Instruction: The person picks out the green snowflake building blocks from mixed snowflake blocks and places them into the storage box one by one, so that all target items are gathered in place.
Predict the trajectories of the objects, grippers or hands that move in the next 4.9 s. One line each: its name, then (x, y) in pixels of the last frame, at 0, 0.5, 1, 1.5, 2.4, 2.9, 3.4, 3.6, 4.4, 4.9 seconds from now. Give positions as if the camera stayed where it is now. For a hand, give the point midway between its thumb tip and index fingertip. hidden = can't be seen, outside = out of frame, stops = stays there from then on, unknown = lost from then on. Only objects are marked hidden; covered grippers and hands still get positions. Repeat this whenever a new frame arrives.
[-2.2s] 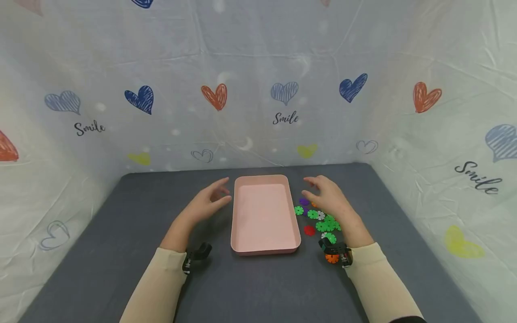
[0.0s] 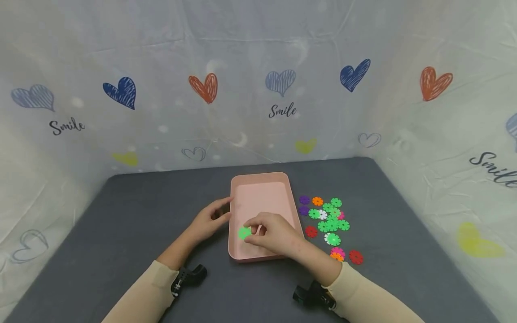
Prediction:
green snowflake block: (245, 233) (243, 253) stops
green snowflake block: (314, 214) (314, 214) (314, 214) (314, 214) (312, 213) (307, 208) (282, 196) (268, 206) (242, 239) (242, 239)
right hand: (243, 235) (242, 253) (252, 233) (300, 202) (314, 210) (307, 207) (279, 194) (266, 204) (243, 236) (266, 205)

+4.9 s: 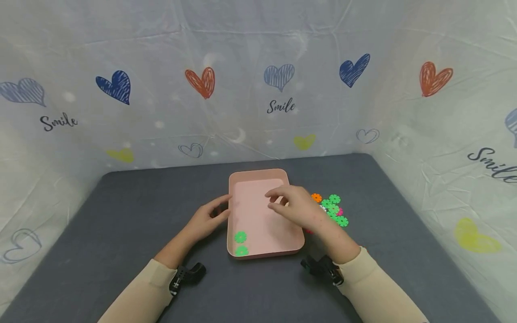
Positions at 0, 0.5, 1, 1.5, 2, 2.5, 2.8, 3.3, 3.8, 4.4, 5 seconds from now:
green snowflake block: (334, 199) (334, 199) (334, 199) (335, 196) (327, 169) (285, 171) (259, 187) (242, 212) (240, 223) stops
right hand: (265, 202) (317, 183) (333, 198) (334, 198) (324, 168) (284, 170) (258, 186) (240, 213) (240, 223) (260, 194) (313, 178)

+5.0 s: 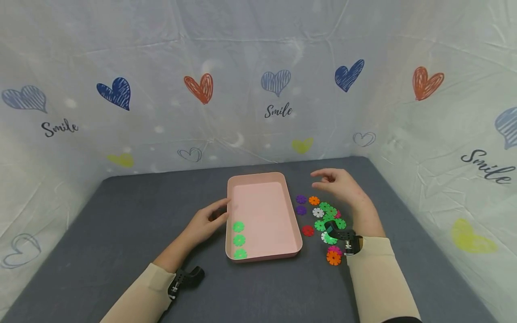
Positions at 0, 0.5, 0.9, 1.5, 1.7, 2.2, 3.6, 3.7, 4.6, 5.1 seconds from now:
green snowflake block: (325, 206) (325, 206) (324, 207) (323, 206) (324, 206) (325, 189) (242, 202) (241, 204) (238, 215) (238, 215)
right hand: (310, 181) (322, 203) (322, 207) (323, 210) (323, 210) (324, 191) (240, 200) (240, 203) (241, 210) (293, 184)

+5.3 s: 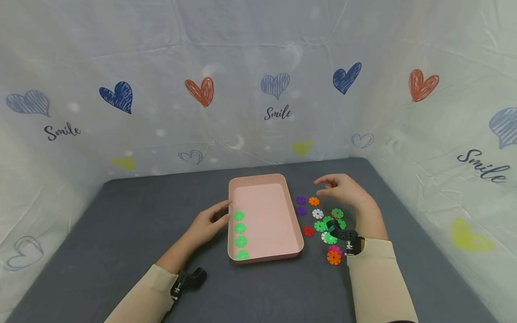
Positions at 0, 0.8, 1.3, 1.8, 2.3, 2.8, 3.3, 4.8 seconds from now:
green snowflake block: (338, 213) (337, 212) (324, 184) (288, 169) (247, 189) (240, 203) stops
right hand: (314, 189) (337, 213) (325, 187) (283, 169) (243, 191) (237, 203) (250, 191) (320, 226)

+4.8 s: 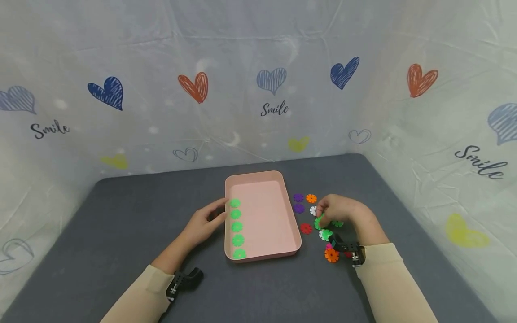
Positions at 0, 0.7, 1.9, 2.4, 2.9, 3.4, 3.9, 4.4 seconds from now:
green snowflake block: (319, 223) (324, 211) (274, 208) (259, 244) (258, 250) stops
right hand: (318, 224) (327, 213) (272, 210) (257, 245) (258, 246) (295, 203) (325, 217) (327, 210)

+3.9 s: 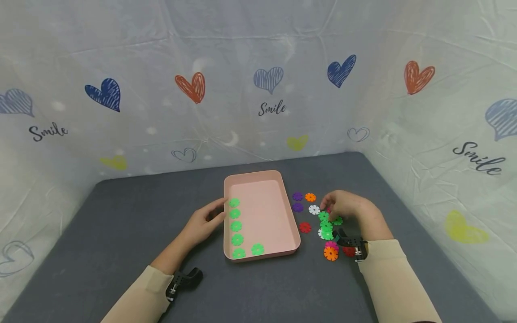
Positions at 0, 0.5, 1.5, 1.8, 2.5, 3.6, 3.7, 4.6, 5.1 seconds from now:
green snowflake block: (324, 216) (325, 208) (258, 214) (255, 227) (255, 235) stops
green snowflake block: (337, 221) (337, 221) (337, 221) (337, 221) (337, 221) (335, 220) (335, 220) (307, 187) (261, 200)
right hand: (324, 216) (325, 209) (255, 215) (252, 228) (261, 216) (335, 221) (335, 222) (303, 186) (259, 201)

